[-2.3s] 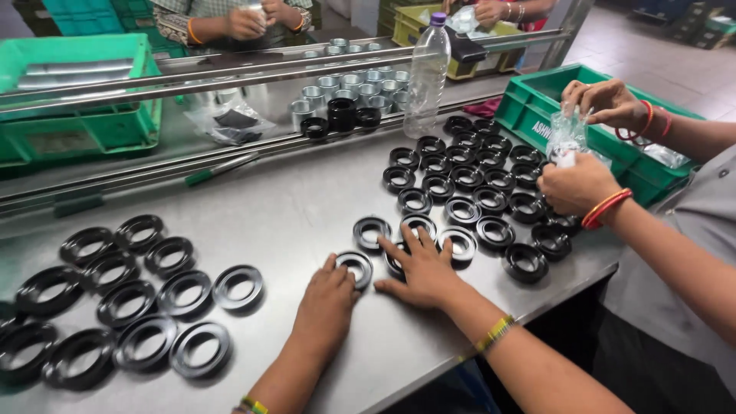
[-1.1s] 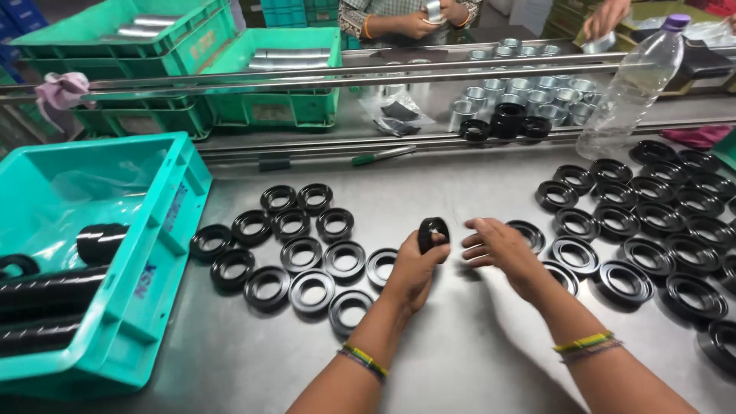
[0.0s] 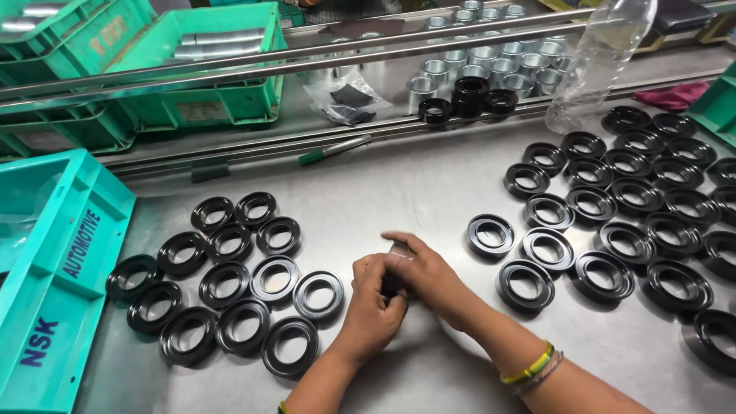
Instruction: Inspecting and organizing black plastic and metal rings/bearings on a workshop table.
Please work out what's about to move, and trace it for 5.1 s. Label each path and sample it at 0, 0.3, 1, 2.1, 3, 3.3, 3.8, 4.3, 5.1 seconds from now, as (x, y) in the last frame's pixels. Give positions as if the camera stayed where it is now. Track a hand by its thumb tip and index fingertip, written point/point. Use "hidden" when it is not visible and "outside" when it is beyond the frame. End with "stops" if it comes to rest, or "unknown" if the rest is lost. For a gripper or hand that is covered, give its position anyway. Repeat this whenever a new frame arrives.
black ring: (394, 276) (394, 279) (389, 251) (385, 270) (380, 264) (385, 270) (382, 268) (384, 256) (384, 259)
left hand: (398, 299)/(401, 263) (395, 302)/(400, 261) (399, 274)/(398, 249) (347, 248)/(392, 272) (385, 287)/(391, 271) (389, 293)/(397, 275) (387, 289)/(392, 271) (385, 281)/(392, 250) (388, 289)/(391, 253)
right hand: (400, 246)/(388, 253) (401, 245)/(386, 256) (415, 232)/(380, 281) (397, 243)/(373, 266) unknown

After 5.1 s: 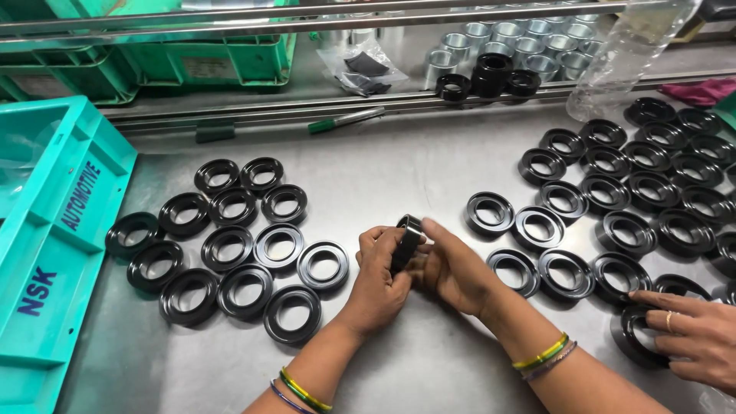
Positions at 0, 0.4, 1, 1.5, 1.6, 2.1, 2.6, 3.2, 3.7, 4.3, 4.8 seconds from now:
black ring: (406, 241) (405, 241) (405, 243) (406, 245) (404, 244) (387, 245) (411, 251) (385, 250) (369, 255) (354, 247) (369, 270)
black ring: (490, 213) (490, 213) (490, 213) (490, 213) (490, 213) (490, 213) (490, 213) (490, 213) (490, 213) (470, 216) (464, 216)
left hand: (407, 273)/(413, 235) (409, 271)/(412, 235) (406, 275)/(412, 232) (404, 278)/(410, 232) (405, 275)/(411, 236) (353, 229)/(382, 242) (384, 234)/(417, 252) (341, 225)/(379, 244) (333, 228)/(388, 222) (310, 228)/(373, 212) (389, 252)/(388, 225)
right hand: (413, 240)/(402, 222) (409, 254)/(405, 214) (420, 231)/(406, 230) (423, 224)/(401, 231) (414, 239)/(400, 221) (416, 245)/(406, 238) (400, 232)/(409, 238) (403, 270)/(394, 245) (393, 273)/(388, 250) (439, 227)/(452, 201) (421, 248)/(451, 205)

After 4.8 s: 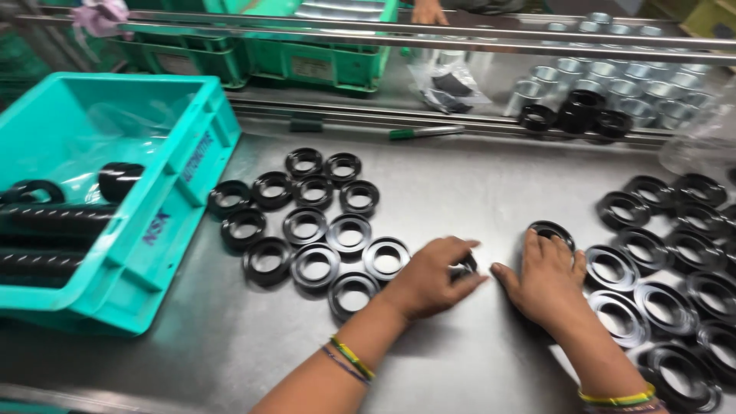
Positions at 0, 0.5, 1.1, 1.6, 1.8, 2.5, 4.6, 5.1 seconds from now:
black ring: (460, 266) (393, 218) (389, 207) stops
black ring: (550, 241) (536, 243) (506, 254) (494, 252) (493, 249) (496, 250) hidden hidden
black ring: (602, 295) (602, 295) (602, 295) (602, 295) (602, 295) (602, 295) (591, 288) (579, 282)
left hand: (470, 260)/(470, 235) (431, 244)/(420, 212) (506, 294)/(513, 265) (479, 283)/(502, 253) (487, 279)/(502, 251) (485, 277)/(500, 240) unknown
right hand: (494, 267)/(533, 231) (499, 262)/(519, 234) (525, 218)/(505, 229) (511, 230)/(487, 254) (493, 245)/(487, 224) (515, 225)/(483, 232) (499, 289)/(501, 262) (494, 286)/(495, 261)

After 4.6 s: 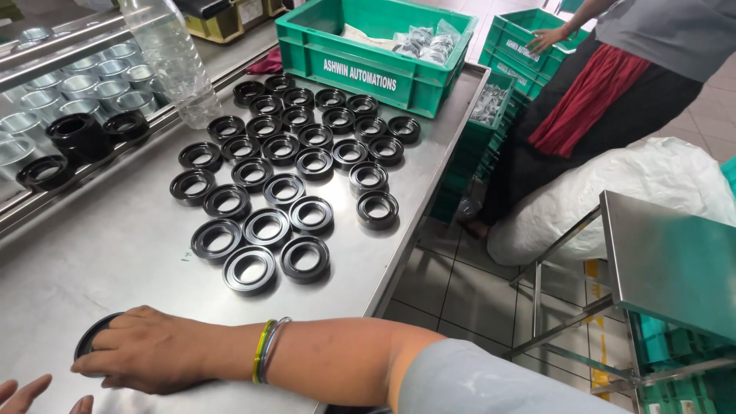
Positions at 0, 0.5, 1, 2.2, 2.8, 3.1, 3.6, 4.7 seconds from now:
black ring: (106, 342) (98, 345) (100, 337) outside outside outside outside outside

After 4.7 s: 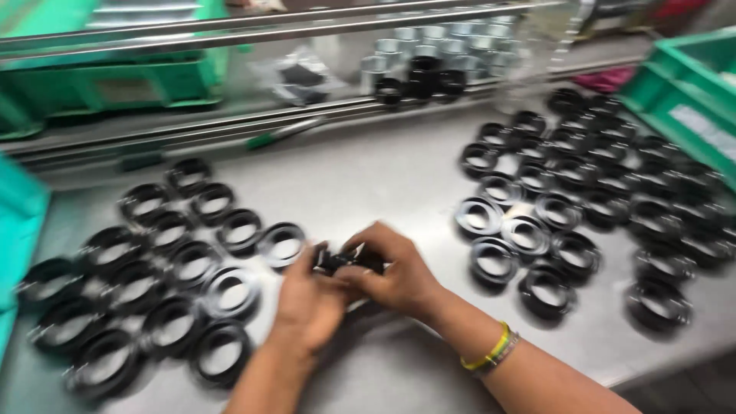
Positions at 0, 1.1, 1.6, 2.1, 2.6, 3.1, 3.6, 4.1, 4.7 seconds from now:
black ring: (345, 262) (291, 282) stops
black ring: (478, 217) (376, 252) (371, 251) (362, 253) (336, 269) (338, 231) (336, 223) stops
black ring: (498, 190) (498, 190) (498, 190) (498, 190) (498, 190) (427, 204) (371, 240) (364, 237) (367, 243)
left hand: (317, 238)/(342, 245) (366, 288)/(376, 246) (368, 281)/(372, 239) (368, 279)/(369, 245) (321, 243)/(353, 247) (372, 260)/(369, 228) (365, 273)/(367, 232) (364, 276)/(365, 237) (375, 268)/(375, 239)
right hand: (363, 248)/(371, 233) (376, 229)/(365, 240) (368, 232)/(359, 212) (369, 241)/(358, 223) (377, 250)/(385, 221) (425, 211)/(427, 197) (369, 232)/(359, 221) (362, 232)/(352, 226) (382, 210)/(356, 247)

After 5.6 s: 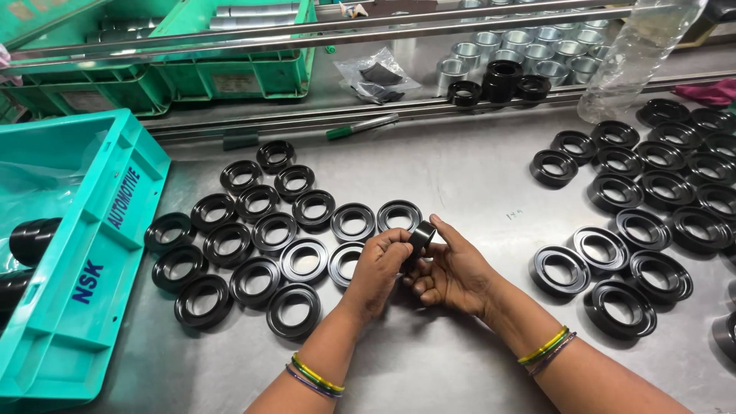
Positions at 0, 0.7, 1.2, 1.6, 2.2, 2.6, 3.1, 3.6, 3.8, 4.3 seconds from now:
black ring: (417, 244) (415, 247) (413, 247) (422, 237) (421, 243) (410, 245) (422, 250) (393, 229) (402, 207) (383, 205)
black ring: (553, 167) (553, 167) (553, 167) (553, 167) (553, 167) (553, 167) (553, 167) (546, 186) (533, 206) (437, 257)
left hand: (410, 247)/(422, 252) (407, 248)/(420, 254) (404, 253)/(416, 258) (422, 269)/(424, 248) (416, 272)/(425, 229) (416, 267)/(421, 236) (417, 245)/(426, 261) (412, 250)/(403, 236) (389, 235)/(389, 204) (469, 292)/(457, 234)
right hand: (436, 215)/(408, 256) (431, 217)/(408, 257) (430, 219)/(409, 258) (426, 226)/(413, 233) (440, 217)/(417, 231) (425, 238)/(415, 217) (456, 212)/(454, 217) (510, 206)/(528, 176) (509, 213)/(522, 184) (462, 201)/(453, 208)

